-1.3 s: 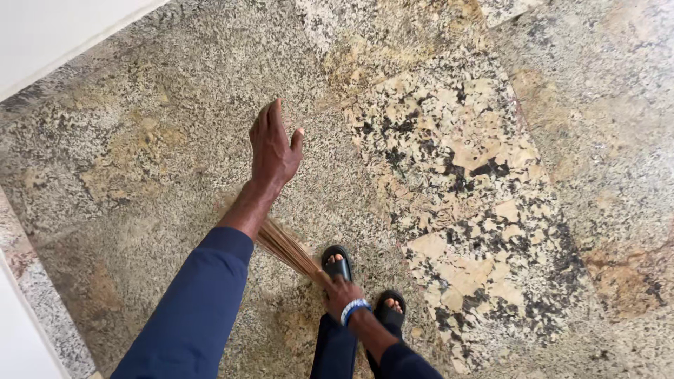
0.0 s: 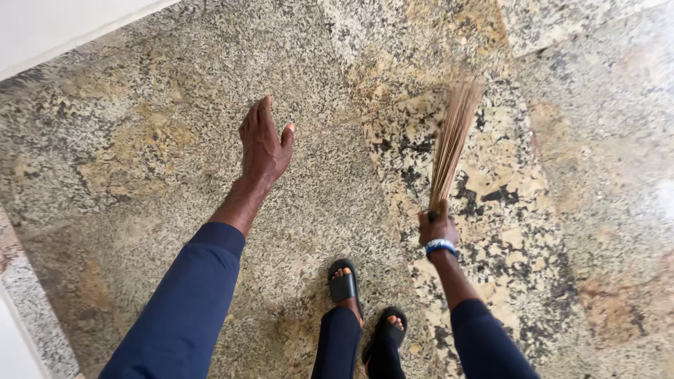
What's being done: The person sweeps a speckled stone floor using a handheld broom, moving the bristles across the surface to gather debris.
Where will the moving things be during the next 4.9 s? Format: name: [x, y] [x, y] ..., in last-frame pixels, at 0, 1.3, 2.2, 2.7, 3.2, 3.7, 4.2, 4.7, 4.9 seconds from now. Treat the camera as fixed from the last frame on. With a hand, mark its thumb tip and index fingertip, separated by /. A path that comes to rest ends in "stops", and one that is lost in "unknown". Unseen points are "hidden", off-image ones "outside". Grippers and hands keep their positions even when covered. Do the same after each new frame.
brown handheld stick broom: [452, 147] [261, 244] [265, 204] [404, 94] [272, 196] [378, 78] [329, 89] [285, 124] [253, 150]
left hand: [290, 129]/[264, 97] [260, 107]/[229, 76] [275, 82]/[242, 47] [278, 83]/[247, 51] [277, 75]/[245, 41] [270, 50]/[234, 17] [273, 29]/outside [274, 3]/outside outside
right hand: [421, 213]/[439, 205] [305, 289]/[305, 263] [310, 251]/[307, 224] [388, 169]/[407, 151] [321, 222]/[325, 211] [370, 166]/[390, 144] [360, 154]/[366, 140] [315, 188]/[318, 171] [303, 183]/[306, 182]

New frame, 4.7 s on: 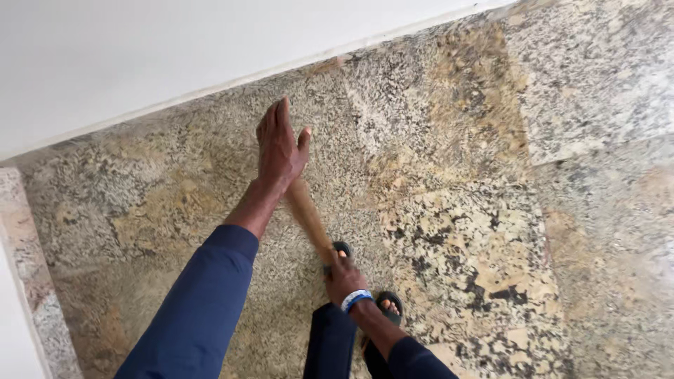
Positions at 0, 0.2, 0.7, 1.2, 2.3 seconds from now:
brown handheld stick broom: [305, 211] [272, 225] [399, 152] [431, 109] [395, 149]
left hand: [307, 131]/[283, 98] [296, 126]/[272, 93] [285, 130]/[259, 98] [276, 115]/[248, 83] [235, 144]/[204, 118]
right hand: [327, 277]/[332, 258] [316, 263]/[318, 258] [382, 223]/[397, 211] [427, 173]/[440, 164] [381, 214]/[397, 205]

